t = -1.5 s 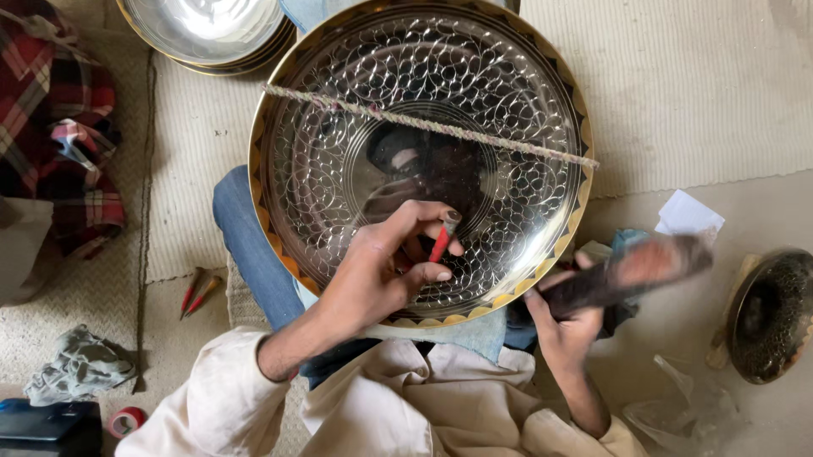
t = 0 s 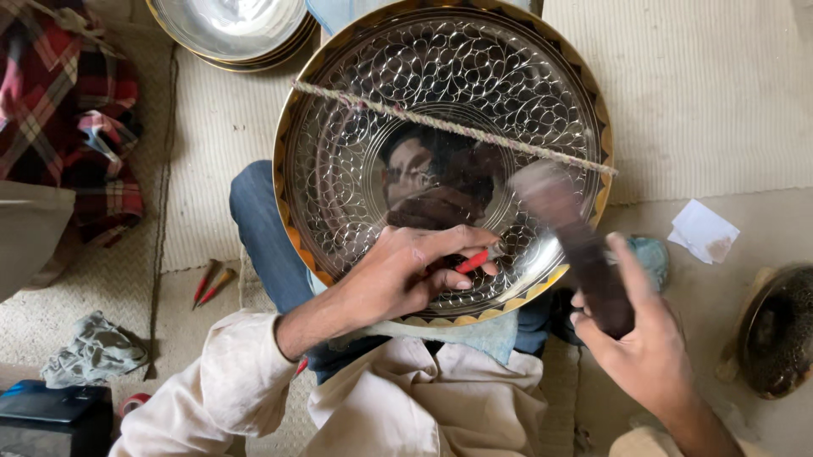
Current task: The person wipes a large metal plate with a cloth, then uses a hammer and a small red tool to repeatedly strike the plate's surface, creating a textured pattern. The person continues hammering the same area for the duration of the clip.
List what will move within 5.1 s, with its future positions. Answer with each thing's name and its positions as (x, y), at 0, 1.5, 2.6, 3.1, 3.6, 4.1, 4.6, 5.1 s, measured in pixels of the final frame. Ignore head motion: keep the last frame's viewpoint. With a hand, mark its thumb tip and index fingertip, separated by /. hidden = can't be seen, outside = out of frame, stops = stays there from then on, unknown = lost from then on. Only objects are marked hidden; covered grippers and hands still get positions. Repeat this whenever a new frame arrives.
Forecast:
dark wooden mallet stick: (578, 251) (604, 252) (563, 240) (595, 238) (608, 251) (588, 252) (657, 225) (548, 254)
left hand: (440, 275)/(498, 240) (452, 268)/(489, 235) (440, 263)/(498, 229) (452, 264)/(498, 230) (443, 268)/(502, 232) (448, 261)/(495, 231) (451, 262)/(500, 228) (444, 263)/(492, 243)
right hand: (579, 312)/(611, 236) (589, 299)/(641, 251) (577, 299)/(600, 229) (583, 300)/(614, 232) (596, 302)/(632, 239) (592, 297)/(638, 243) (576, 303)/(622, 235) (581, 301)/(620, 244)

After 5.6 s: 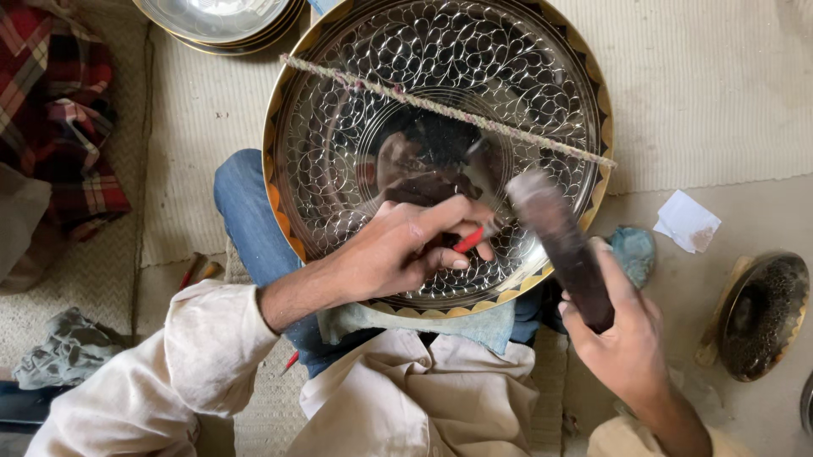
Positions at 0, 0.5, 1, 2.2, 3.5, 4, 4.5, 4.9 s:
dark wooden mallet stick: (563, 249) (605, 233) (636, 210) (633, 279) (589, 230) (624, 214) (594, 219) (599, 223)
right hand: (569, 304)/(606, 243) (575, 292)/(629, 228) (579, 293)/(629, 217) (536, 288)/(606, 262) (578, 292)/(623, 225) (581, 287)/(623, 216) (582, 285)/(624, 209) (581, 283)/(615, 225)

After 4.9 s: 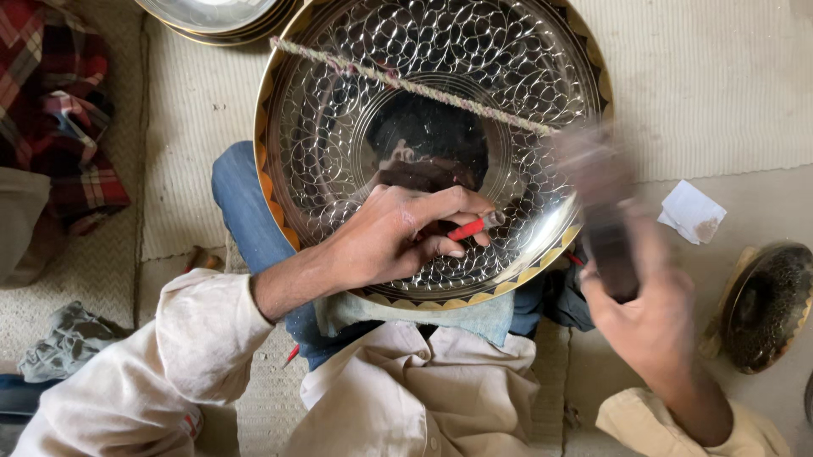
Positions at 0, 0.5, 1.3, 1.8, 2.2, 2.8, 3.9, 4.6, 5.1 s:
small red metal punch: (471, 228) (470, 232) (472, 231) (468, 219) (471, 221) (463, 213) (461, 192) (465, 195) (474, 199)
dark wooden mallet stick: (600, 213) (546, 229) (727, 255) (711, 257) (601, 181) (555, 225) (633, 179) (743, 211) (578, 169)
left hand: (437, 239)/(488, 209) (438, 241)/(479, 227) (444, 239)/(489, 211) (455, 234)/(483, 197) (453, 231)/(489, 198) (446, 226)/(484, 191) (458, 206)/(468, 173) (471, 220)/(470, 174) (472, 220)/(482, 173)
right hand: (582, 274)/(616, 215) (587, 274)/(619, 231) (606, 268)/(634, 242) (623, 265)/(714, 222) (577, 260)/(608, 182) (577, 280)/(611, 217) (577, 255)/(648, 194) (638, 217)/(678, 217) (596, 239)/(625, 158)

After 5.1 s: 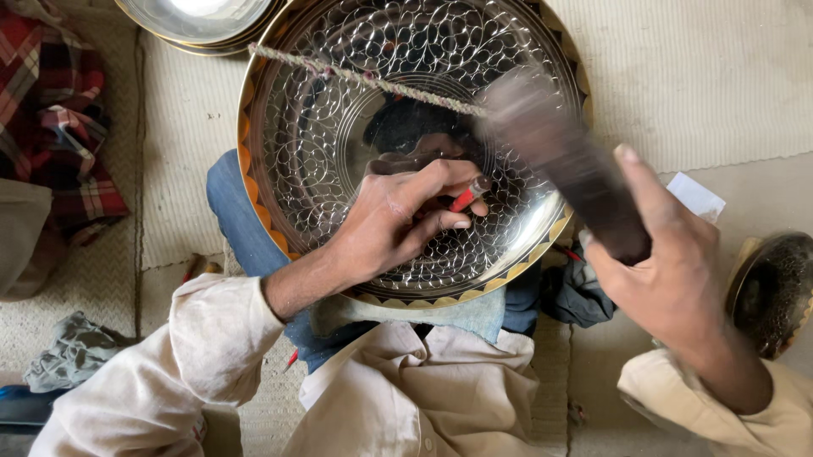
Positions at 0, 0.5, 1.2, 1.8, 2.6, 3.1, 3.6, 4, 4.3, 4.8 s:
dark wooden mallet stick: (569, 165) (541, 183) (611, 174) (574, 196) (594, 192) (571, 189) (587, 162) (630, 141) (529, 191) (609, 181)
left hand: (465, 219)/(473, 171) (462, 218)/(479, 174) (455, 217)/(484, 178) (464, 223)/(485, 184) (462, 226)/(487, 184) (451, 217)/(472, 179) (461, 222)/(476, 177) (461, 222)/(478, 178) (460, 224)/(485, 177) (457, 224)/(483, 185)
right hand: (590, 235)/(614, 153) (591, 241)/(603, 160) (583, 250)/(627, 169) (589, 255)/(628, 169) (601, 257)/(611, 183) (619, 226)/(644, 175) (587, 246)/(593, 176) (585, 234)/(621, 170) (589, 242)/(617, 169) (592, 255)/(632, 184)

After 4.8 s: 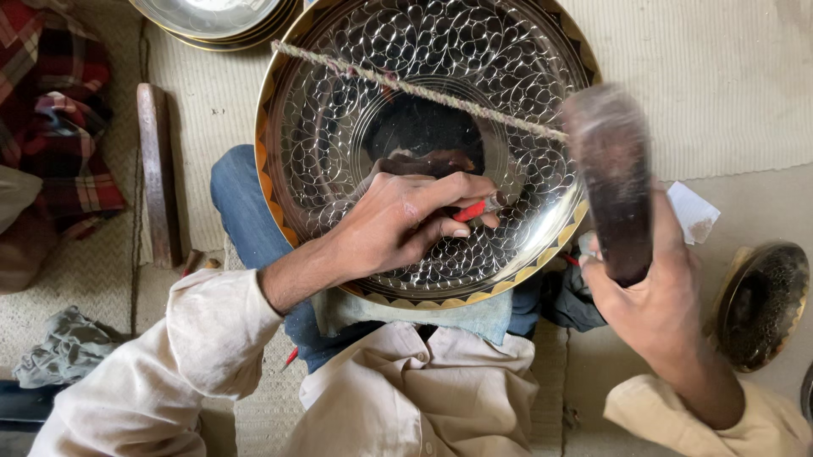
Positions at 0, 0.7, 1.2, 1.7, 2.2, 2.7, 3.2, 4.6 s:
small red metal punch: (473, 211) (475, 214) (476, 215) (472, 217) (474, 220) (452, 237) (458, 245) (461, 238)
dark wooden mallet stick: (615, 185) (583, 213) (692, 185) (608, 202) (590, 211) (626, 252) (615, 253) (561, 242)
left hand: (466, 225)/(494, 187) (449, 226)/(500, 190) (455, 228)/(498, 192) (445, 228)/(496, 193) (440, 229)/(497, 196) (443, 261)/(461, 210) (442, 265)/(473, 223) (440, 261)/(477, 218)
right hand: (596, 257)/(639, 189) (586, 268)/(620, 205) (595, 259)/(672, 189) (595, 266)/(606, 202) (599, 266)/(620, 199) (536, 283)/(573, 261) (570, 307)/(634, 253) (570, 302)/(601, 238)

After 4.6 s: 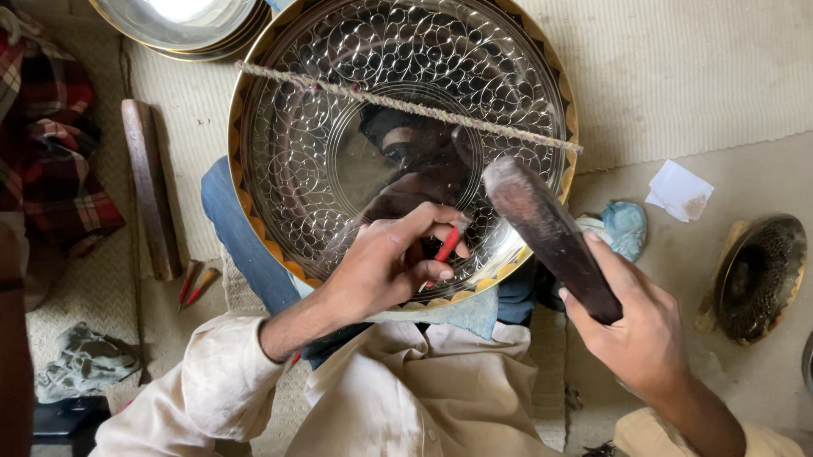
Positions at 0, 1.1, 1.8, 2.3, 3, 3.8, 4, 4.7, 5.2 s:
small red metal punch: (450, 242) (455, 249) (458, 252) (460, 253) (459, 255) (459, 260) (457, 260) (465, 259) (464, 249)
dark wooden mallet stick: (551, 239) (531, 247) (541, 244) (585, 226) (598, 216) (551, 247) (528, 255) (687, 290) (579, 240)
left hand: (431, 266)/(464, 222) (425, 268)/(464, 234) (415, 277)/(472, 233) (418, 278)/(474, 236) (436, 273)/(477, 232) (424, 280)/(476, 241) (426, 276)/(475, 244) (436, 276)/(488, 239) (447, 268)/(480, 231)
right hand: (564, 298)/(590, 233) (576, 306)/(585, 227) (580, 299)/(605, 216) (573, 296)/(611, 211) (578, 297)/(602, 222) (574, 302)/(578, 230) (572, 304)/(581, 237) (591, 303)/(699, 266) (570, 295)/(612, 235)

